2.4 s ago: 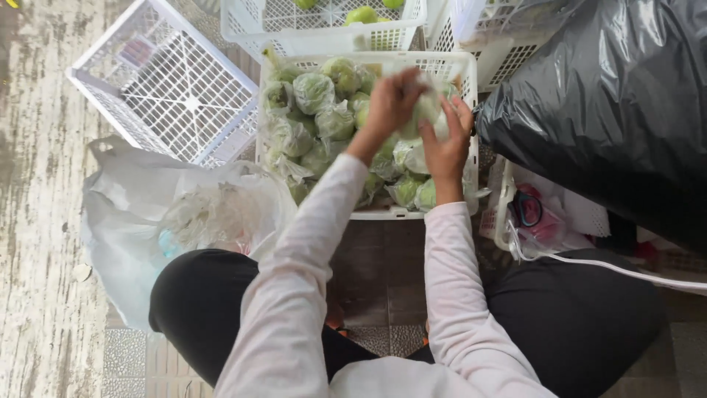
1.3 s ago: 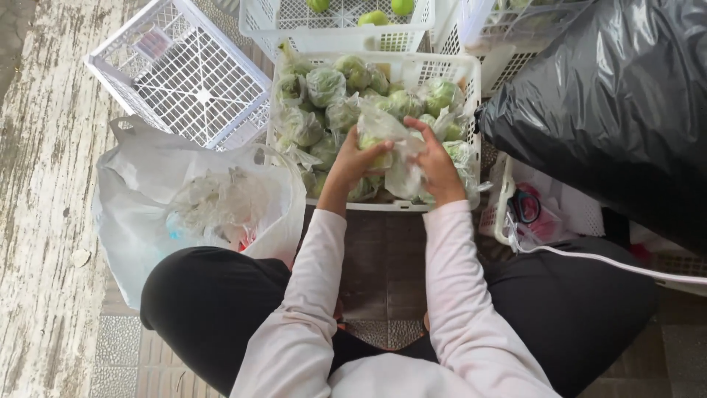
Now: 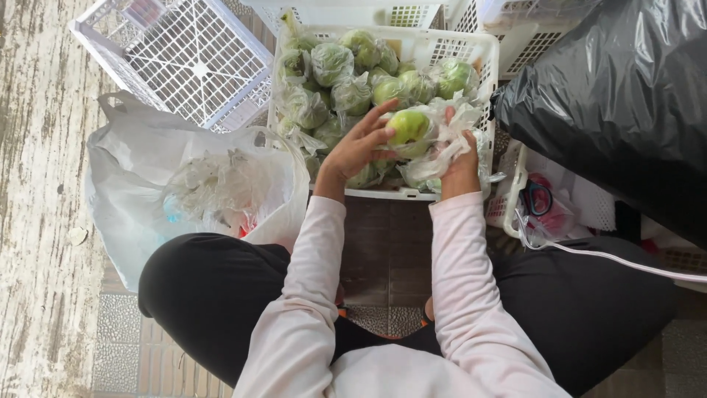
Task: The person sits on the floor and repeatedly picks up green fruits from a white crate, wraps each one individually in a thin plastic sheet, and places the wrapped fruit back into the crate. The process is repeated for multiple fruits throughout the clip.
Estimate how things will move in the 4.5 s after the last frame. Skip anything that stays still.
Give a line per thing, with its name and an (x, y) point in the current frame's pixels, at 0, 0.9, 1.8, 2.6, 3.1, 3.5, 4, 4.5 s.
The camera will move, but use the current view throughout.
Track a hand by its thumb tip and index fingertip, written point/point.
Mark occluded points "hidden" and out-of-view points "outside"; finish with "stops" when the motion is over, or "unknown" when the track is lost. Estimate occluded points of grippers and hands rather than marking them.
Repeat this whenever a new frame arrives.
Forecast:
green guava with a brown spot: (407, 126) (416, 110) (427, 117) (426, 115) (433, 110) (397, 1) outside hidden
bunch of thin clear plastic wrappers: (440, 149) (424, 167) (434, 167) (427, 166) (437, 158) (449, 140) (448, 135) (452, 132)
left hand: (396, 132)/(398, 103) (438, 150)/(409, 75) (432, 151)/(424, 77) (422, 131)/(417, 89) (442, 141)/(421, 85) outside/(411, 13) outside outside
right hand: (453, 100)/(447, 99) (439, 140)/(439, 78) (441, 140)/(447, 86) (451, 124)/(432, 86) (481, 99)/(443, 87) (488, 96)/(474, 125) (486, 98)/(471, 122) (492, 96)/(478, 106)

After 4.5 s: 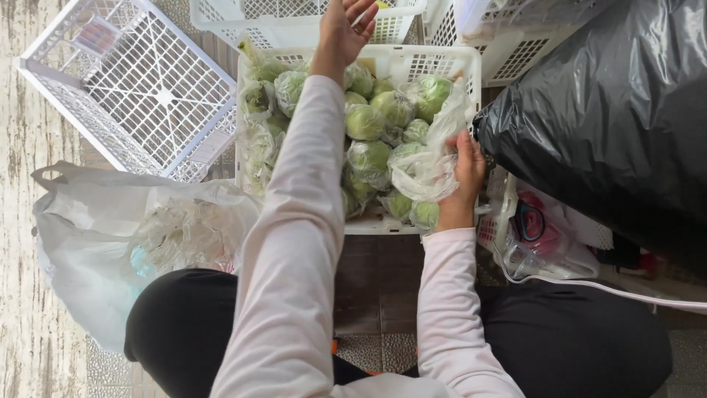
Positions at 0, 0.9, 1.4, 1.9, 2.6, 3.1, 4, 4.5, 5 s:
green guava: (363, 122) (380, 151) (392, 164) (373, 185) (393, 233) (369, 173) hidden hidden hidden
green guava: (369, 159) (369, 159) (369, 159) (369, 159) (369, 159) (369, 159) (369, 159) (356, 161) (357, 196)
bunch of thin clear plastic wrappers: (425, 171) (372, 203) (384, 214) (403, 191) (433, 206) (375, 208) (431, 171) (404, 221) (380, 244)
left hand: outside (376, 157)/(374, 130) (379, 175)/(369, 177) (365, 159)/(358, 169) (383, 245)/(413, 207) (347, 172)/(348, 147) (358, 35)/(367, 40) (364, 178)/(349, 139) (343, 179)/(342, 194)
right hand: (466, 133)/(452, 143) (365, 171)/(391, 134) (369, 181)/(376, 162) (390, 157)/(387, 160) (429, 188)/(393, 179) (393, 167)/(404, 160) (484, 166)/(471, 166) (392, 202)/(408, 155) (358, 212)/(370, 167)

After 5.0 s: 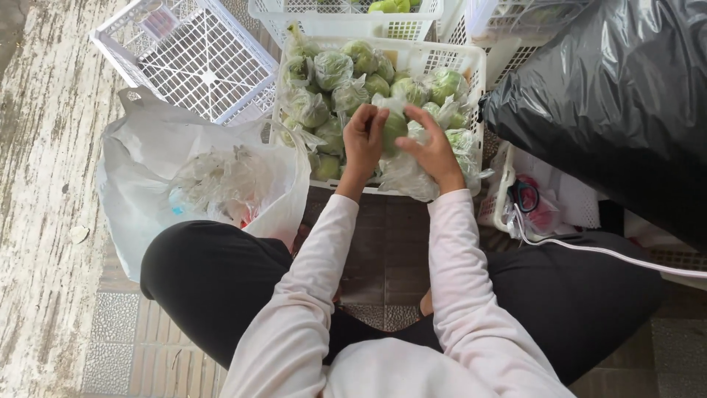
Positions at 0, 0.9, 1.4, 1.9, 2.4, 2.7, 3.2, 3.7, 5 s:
green guava: (392, 128) (398, 136) (406, 134) (394, 117) outside outside outside hidden hidden
green guava: hidden hidden hidden hidden hidden (426, 134) (426, 134) (428, 124) (393, 120)
bunch of thin clear plastic wrappers: (407, 175) (433, 165) (420, 168) (428, 155) (449, 137) (483, 149) (465, 148) (497, 141) (398, 169)
left hand: (384, 109)/(380, 125) (352, 100)/(371, 105) (399, 145)/(404, 111) (414, 132)/(383, 110) outside/(379, 18) (426, 94)/(426, 68) (412, 101)/(410, 79) (433, 144)/(432, 113) (381, 99)/(386, 98)
right hand: (392, 143)/(404, 107) (426, 135)/(415, 137) (432, 120)/(398, 126) (430, 103)/(414, 114) (487, 142)/(479, 115) (513, 120)/(496, 110) (492, 113)/(497, 105) (540, 111)/(527, 121) (404, 126)/(403, 132)

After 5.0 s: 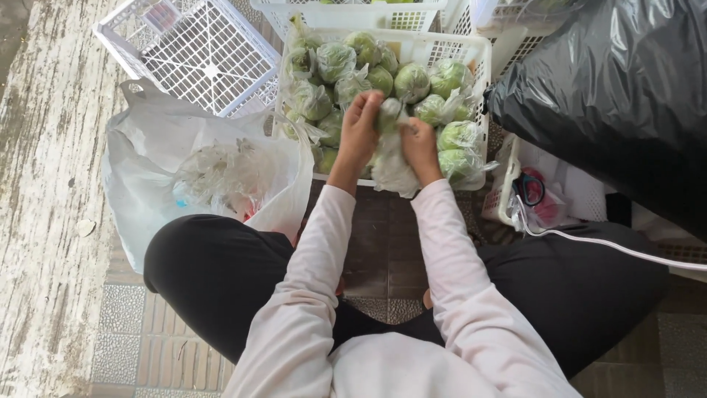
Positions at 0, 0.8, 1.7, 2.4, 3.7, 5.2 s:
green guava: (389, 117) (386, 114) (389, 128) (381, 125) (383, 8) hidden
green guava: (422, 160) (422, 160) (422, 160) (422, 160) (422, 160) (423, 138)
bunch of thin clear plastic wrappers: (394, 168) (388, 175) (419, 161) (419, 159) (532, 134) (494, 157)
left hand: (374, 96)/(380, 95) (361, 99)/(368, 121) (420, 130)/(401, 126) (361, 107)/(384, 110) (419, 87)/(412, 46) (423, 143)/(420, 127)
right hand: (400, 124)/(399, 129) (373, 125)/(382, 127) (414, 120)/(414, 129) (422, 93)/(409, 106) (580, 125)/(597, 109) (527, 114)/(529, 100)

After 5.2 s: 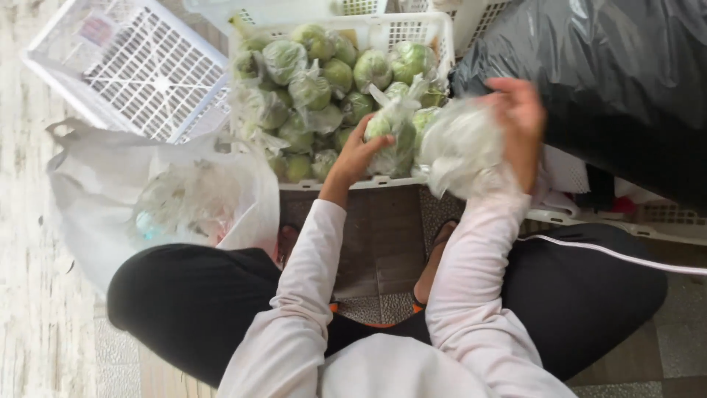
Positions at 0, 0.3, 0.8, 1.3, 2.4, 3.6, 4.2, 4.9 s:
green guava: (389, 133) (377, 118) (360, 127) (375, 159) outside outside hidden hidden
green guava with dark marks: hidden hidden hidden hidden (403, 82) (372, 112) (353, 125) (359, 112)
bunch of thin clear plastic wrappers: (462, 147) (377, 191) (364, 194) (417, 177) (468, 148) (363, 180) (392, 157) (397, 153)
left hand: (391, 138)/(387, 119) (358, 116)/(359, 108) (368, 119)/(353, 138) (325, 110)/(332, 119) outside (380, 93)/(365, 111) (350, 82)/(346, 76) (372, 125)/(356, 113)
right hand: (490, 99)/(492, 83) (364, 149)/(373, 120) (362, 125)/(372, 131) (413, 133)/(398, 139) (517, 127)/(496, 137) (365, 114)/(376, 104) (394, 99)/(374, 97) (458, 126)/(447, 121)

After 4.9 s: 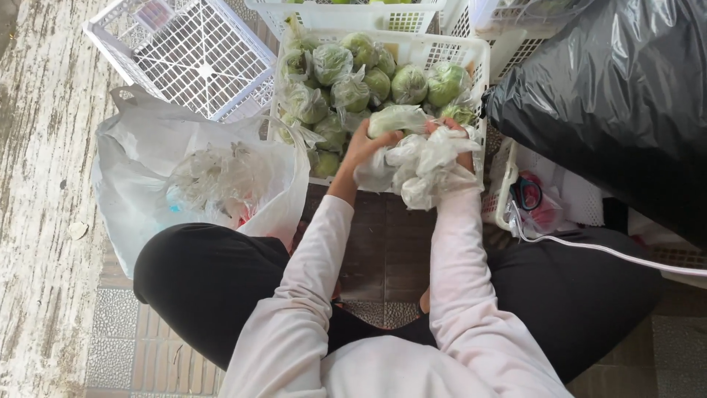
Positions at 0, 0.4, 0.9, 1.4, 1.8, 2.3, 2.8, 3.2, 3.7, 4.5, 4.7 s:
green guava with dark marks: (394, 124) (419, 155) (402, 116) (388, 78) outside hidden hidden hidden hidden hidden hidden
bunch of thin clear plastic wrappers: (429, 166) (419, 197) (404, 175) (446, 140) (442, 110) (262, 119) (234, 159) (240, 170) (219, 186) stops
left hand: (404, 138)/(388, 125) (411, 172)/(424, 132) (406, 131)/(387, 121) (371, 66)/(395, 68) outside/(389, 13) (262, 147)/(246, 141) (252, 167)/(238, 165) (244, 180)/(225, 162) (405, 152)/(400, 131) (387, 116)/(392, 119) (370, 104)/(378, 108)
right hand: (487, 149)/(477, 144) (430, 118)/(426, 112) (421, 119)/(424, 114) (434, 94)/(431, 92) (461, 64)/(447, 58) (387, 109)/(368, 104) (403, 146)/(404, 141) (407, 164)/(404, 163) (416, 128)/(425, 133) (408, 150)/(410, 145) (406, 147)/(410, 137)

